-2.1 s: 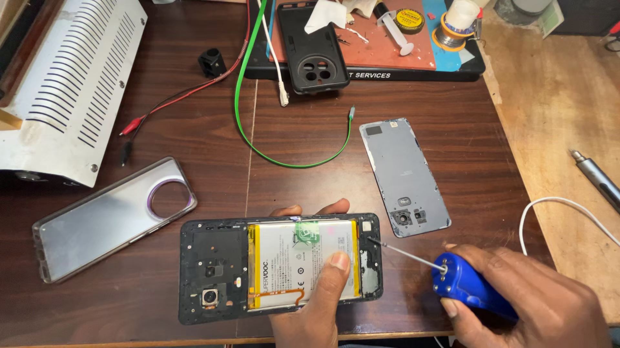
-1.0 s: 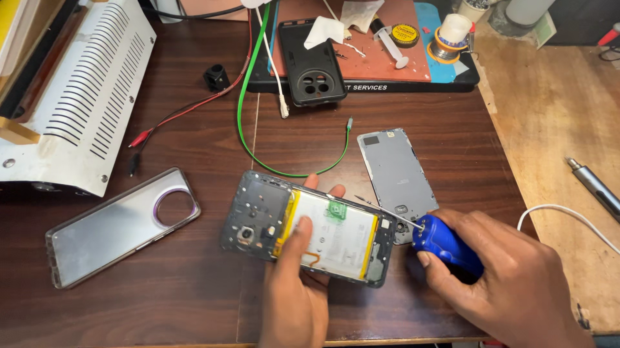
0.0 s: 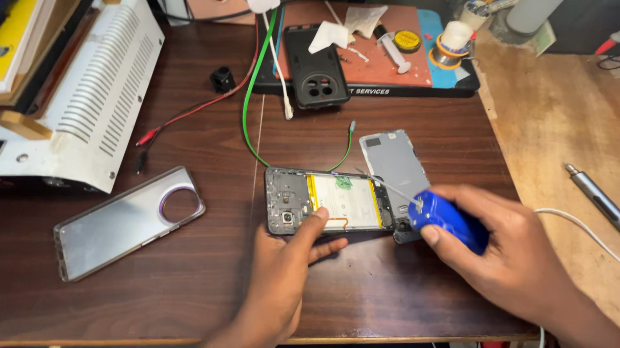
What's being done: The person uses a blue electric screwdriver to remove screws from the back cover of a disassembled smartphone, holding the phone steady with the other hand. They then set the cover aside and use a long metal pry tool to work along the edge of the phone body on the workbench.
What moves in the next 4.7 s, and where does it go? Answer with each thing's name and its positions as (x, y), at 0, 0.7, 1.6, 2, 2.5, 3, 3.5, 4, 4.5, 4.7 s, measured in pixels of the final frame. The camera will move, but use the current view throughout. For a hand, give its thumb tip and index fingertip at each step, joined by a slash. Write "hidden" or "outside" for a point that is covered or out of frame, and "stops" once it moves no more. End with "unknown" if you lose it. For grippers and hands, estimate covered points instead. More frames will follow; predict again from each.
opened smartphone body with exposed battery: (329, 202) (357, 226) (353, 242) (363, 246) (372, 246) stops
blue electric screwdriver tool: (446, 220) (451, 210) (469, 241) (460, 207) (478, 238) (493, 239) (486, 237) (478, 235) (476, 230) (474, 230)
grey phone back cover: (399, 182) (407, 151) (399, 171) (393, 172) (406, 157) stops
left hand: (322, 209)/(329, 202) (337, 272)/(301, 204) (317, 285)/(311, 224) (327, 293)/(318, 222) (340, 297)/(332, 222) (340, 298)/(330, 227) (340, 298)/(332, 226) (345, 298)/(339, 223) stops
right hand: (434, 237)/(437, 203) (433, 218)/(449, 197) (447, 249)/(464, 214) (439, 213)/(459, 190) (461, 257)/(469, 213) (477, 254)/(485, 212) (469, 257)/(473, 212) (460, 257)/(468, 209) (458, 253)/(458, 205) (462, 252)/(458, 203)

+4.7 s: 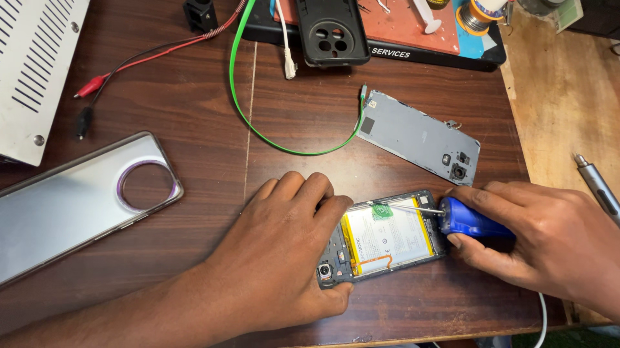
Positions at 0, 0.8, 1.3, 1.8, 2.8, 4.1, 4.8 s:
blue electric screwdriver tool: (474, 220) (488, 220) (482, 218) (478, 217) (471, 220) (482, 220) (475, 221)
left hand: (338, 291)/(335, 210) (343, 292)/(362, 213) (341, 292)/(361, 222) stops
right hand: (459, 243)/(460, 191) (467, 238)/(473, 191) (461, 240)/(462, 188) (460, 240)/(456, 189) (454, 240)/(451, 189) (460, 240)/(465, 195) (458, 242)/(464, 194)

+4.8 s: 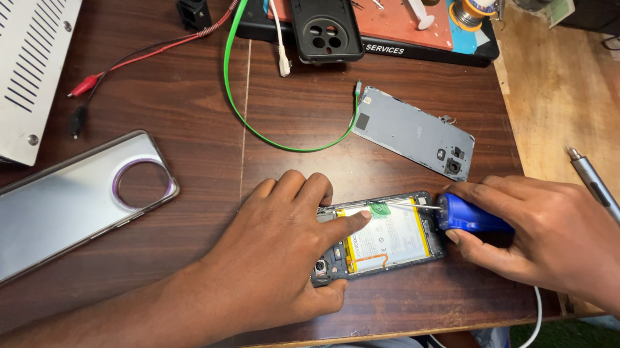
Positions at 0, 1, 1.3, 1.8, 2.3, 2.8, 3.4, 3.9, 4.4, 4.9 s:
opened smartphone body with exposed battery: (371, 238) (371, 237) (371, 237) (369, 237) (369, 237) (369, 237) (371, 238) (369, 236) (383, 240) (389, 244)
blue electric screwdriver tool: (472, 216) (470, 214) (470, 215) (468, 216) (461, 216) (470, 214) (472, 214) (468, 219) (472, 237) (473, 242)
left hand: (337, 290)/(358, 218) (336, 287)/(356, 219) (339, 288)/(359, 217) (335, 286)/(356, 217) (336, 287)/(356, 218) (336, 287)/(357, 218) (336, 287)/(356, 219) (339, 290)/(357, 217) (364, 337)/(361, 224) (346, 330)/(360, 233)
right hand: (455, 237)/(460, 189) (453, 234)/(454, 185) (452, 236)/(452, 184) (451, 237)/(453, 185) (445, 239)/(449, 188) (452, 238)/(457, 185) (453, 237)/(456, 185) (452, 241)/(458, 191) (452, 251)/(473, 206) (452, 252)/(476, 212)

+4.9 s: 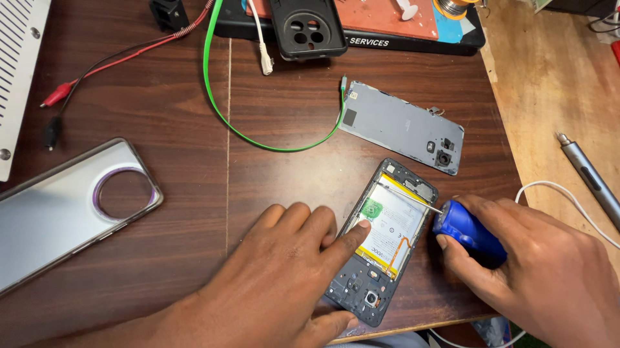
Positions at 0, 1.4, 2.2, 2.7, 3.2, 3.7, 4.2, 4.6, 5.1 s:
blue electric screwdriver tool: (468, 232) (466, 238) (467, 235) (467, 237) (470, 233) (464, 239) (459, 241) stops
left hand: (345, 328)/(354, 230) (350, 328)/(359, 229) (349, 326)/(362, 229) (350, 327)/(362, 229) (348, 327)/(361, 228) (346, 326)/(361, 245) stops
right hand: (447, 243)/(469, 203) (448, 253)/(469, 215) (448, 252)/(469, 209) (448, 253)/(469, 209) (449, 249)/(468, 203) (443, 254)/(466, 211) (441, 259)/(460, 213) stops

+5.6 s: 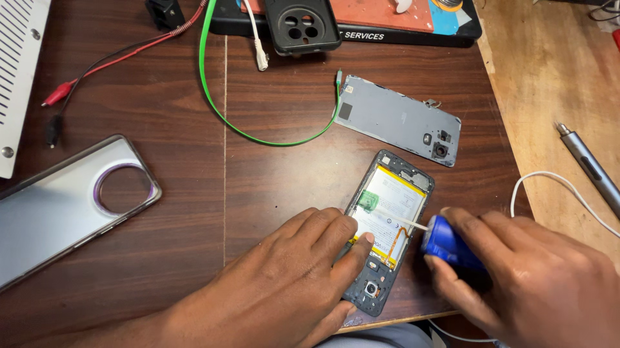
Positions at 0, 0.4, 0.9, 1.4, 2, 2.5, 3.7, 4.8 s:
opened smartphone body with exposed battery: (383, 231) (383, 231) (383, 231) (383, 232) (368, 244) (354, 242) (354, 237) (358, 233)
blue electric screwdriver tool: (453, 245) (453, 244) (456, 235) (456, 235) (484, 172) (498, 219) (489, 221) (480, 216)
left hand: (343, 315)/(359, 243) (343, 314)/(357, 241) (342, 314)/(355, 243) (344, 319)/(355, 243) (363, 330)/(353, 242) (323, 305)/(339, 212) (314, 284)/(323, 194) (319, 278)/(326, 195)
right hand: (438, 264)/(458, 212) (436, 265)/(456, 214) (438, 254)/(461, 209) (440, 252)/(461, 208) (464, 195)/(468, 147) (488, 244)/(480, 188) (477, 244)/(473, 190) (466, 235)/(473, 191)

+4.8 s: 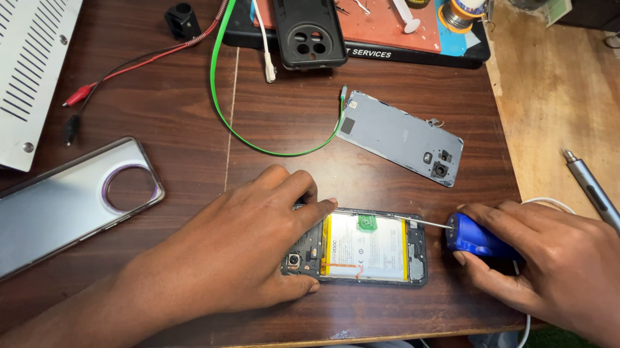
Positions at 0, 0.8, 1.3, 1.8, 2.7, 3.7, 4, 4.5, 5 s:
blue electric screwdriver tool: (480, 238) (483, 240) (479, 239) (474, 238) (470, 239) (459, 235) (458, 233) (504, 246) (504, 312)
left hand: (311, 287)/(325, 205) (312, 288)/(326, 207) (311, 288)/(326, 206) (310, 287)/(324, 207) (310, 287)/(326, 206) (312, 286)/(328, 205) (311, 286)/(330, 205) (311, 290)/(325, 204) (406, 311)/(419, 268)
right hand: (464, 256)/(473, 212) (469, 260)/(476, 210) (464, 256)/(470, 206) (456, 257)/(464, 209) (454, 258)/(463, 211) (444, 257)/(452, 208) (442, 257)/(450, 207) (480, 259)/(492, 199) (492, 336)/(509, 271)

